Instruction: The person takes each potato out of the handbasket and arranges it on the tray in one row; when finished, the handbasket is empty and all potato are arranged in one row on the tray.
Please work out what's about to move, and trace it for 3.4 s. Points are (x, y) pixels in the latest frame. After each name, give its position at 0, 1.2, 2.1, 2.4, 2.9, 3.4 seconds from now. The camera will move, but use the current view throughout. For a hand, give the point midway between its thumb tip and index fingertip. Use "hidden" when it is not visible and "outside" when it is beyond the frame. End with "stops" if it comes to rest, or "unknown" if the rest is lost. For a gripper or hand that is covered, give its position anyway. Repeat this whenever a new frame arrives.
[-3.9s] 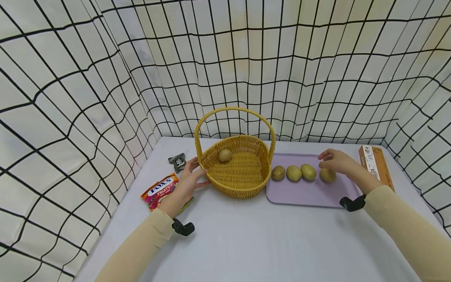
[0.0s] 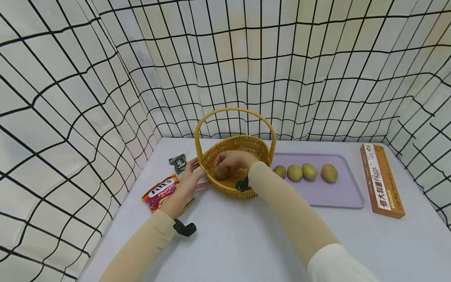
small yellow-brown potato: (220, 172) (234, 171) (282, 169) (302, 163) (337, 160) hidden
right hand: (209, 169) (221, 172) (271, 169) (288, 162) (323, 157) unknown

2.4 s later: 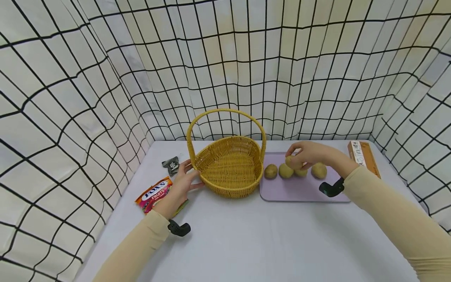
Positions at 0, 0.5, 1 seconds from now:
small yellow-brown potato: (291, 161) (325, 157) hidden
right hand: (278, 160) (312, 155) unknown

